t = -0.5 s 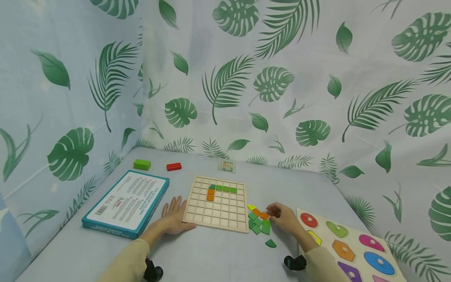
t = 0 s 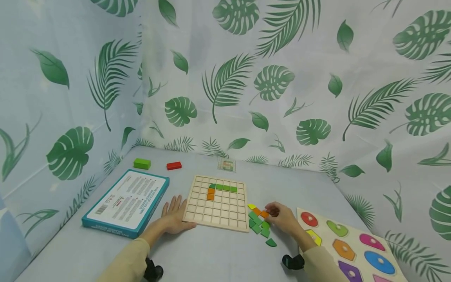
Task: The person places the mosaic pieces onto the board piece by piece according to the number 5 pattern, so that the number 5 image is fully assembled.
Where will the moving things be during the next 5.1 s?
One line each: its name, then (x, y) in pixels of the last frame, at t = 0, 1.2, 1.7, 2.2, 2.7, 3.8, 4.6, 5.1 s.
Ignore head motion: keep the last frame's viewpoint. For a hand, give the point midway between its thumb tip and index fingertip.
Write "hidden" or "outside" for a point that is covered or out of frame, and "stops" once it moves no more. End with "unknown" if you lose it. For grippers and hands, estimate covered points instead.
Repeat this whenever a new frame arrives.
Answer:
orange square tile: (264, 215) (239, 199) (227, 198) (218, 198) stops
right hand: (272, 213) (248, 195) (237, 194) (227, 194) (227, 194) (261, 197) (265, 207) (265, 207)

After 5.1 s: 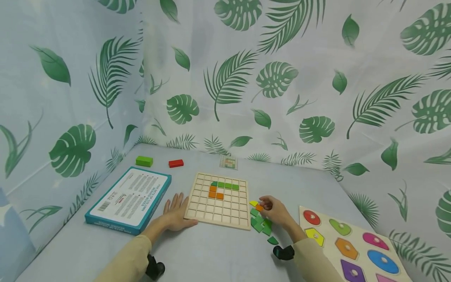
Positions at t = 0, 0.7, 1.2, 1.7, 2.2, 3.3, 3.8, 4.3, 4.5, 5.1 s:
orange square tile: (259, 208) (263, 202) (245, 197) (234, 196) (229, 196) stops
yellow quarter-circle tile: (254, 203) (254, 203) (254, 203) (254, 203) (254, 203) (254, 203) (254, 203) (253, 202) (254, 200) (243, 197)
right hand: (267, 205) (270, 199) (254, 194) (243, 192) (238, 192) (262, 196) (261, 201) (260, 199) (261, 197) (250, 194)

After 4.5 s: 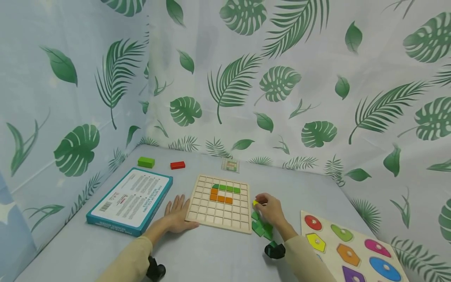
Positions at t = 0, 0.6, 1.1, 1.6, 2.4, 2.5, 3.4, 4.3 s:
yellow quarter-circle tile: (255, 203) (244, 200) (239, 201) stops
right hand: (263, 200) (251, 197) (245, 198) (243, 198) (250, 196) (253, 196) (263, 205) (263, 211)

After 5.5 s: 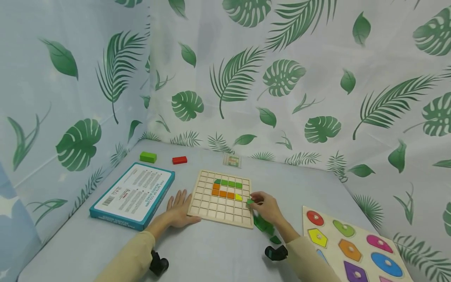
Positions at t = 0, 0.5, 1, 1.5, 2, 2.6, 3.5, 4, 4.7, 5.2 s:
green square tile: (250, 202) (242, 203) (238, 203) stops
green square tile: (263, 219) (263, 219) (263, 219) (263, 219) (263, 219) (263, 219) (260, 215) (258, 212) (244, 209) (239, 209)
right hand: (258, 199) (250, 199) (246, 200) (251, 199) (263, 203) (268, 211) (266, 214) (264, 210) (251, 207) (246, 208)

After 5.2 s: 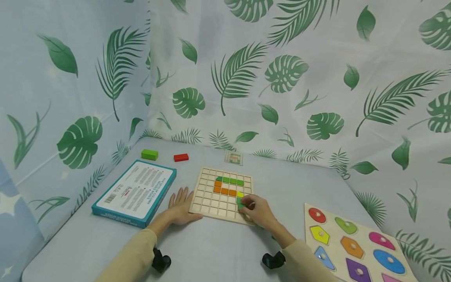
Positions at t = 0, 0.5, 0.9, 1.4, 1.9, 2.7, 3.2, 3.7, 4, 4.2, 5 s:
dark green quarter-circle tile: (275, 238) (275, 238) (275, 238) (275, 238) (275, 238) (275, 238) (276, 238) (276, 238) (271, 232) (265, 226) (245, 215)
right hand: (248, 205) (246, 205) (253, 202) (262, 204) (272, 211) (284, 225) (282, 236) (280, 236) (278, 230) (271, 223) (252, 214)

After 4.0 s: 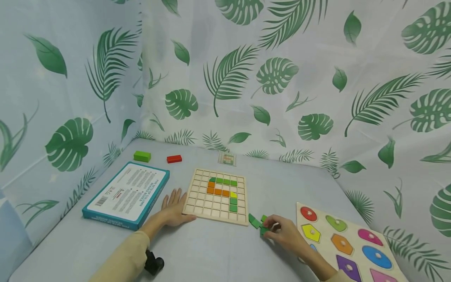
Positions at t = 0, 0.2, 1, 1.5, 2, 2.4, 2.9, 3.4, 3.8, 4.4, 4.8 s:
dark green quarter-circle tile: (264, 231) (258, 225) (239, 215) (233, 215) stops
right hand: (270, 229) (264, 222) (246, 214) (239, 214) (240, 212) (257, 203) (263, 209) (274, 220) (272, 224) (274, 224) (275, 219)

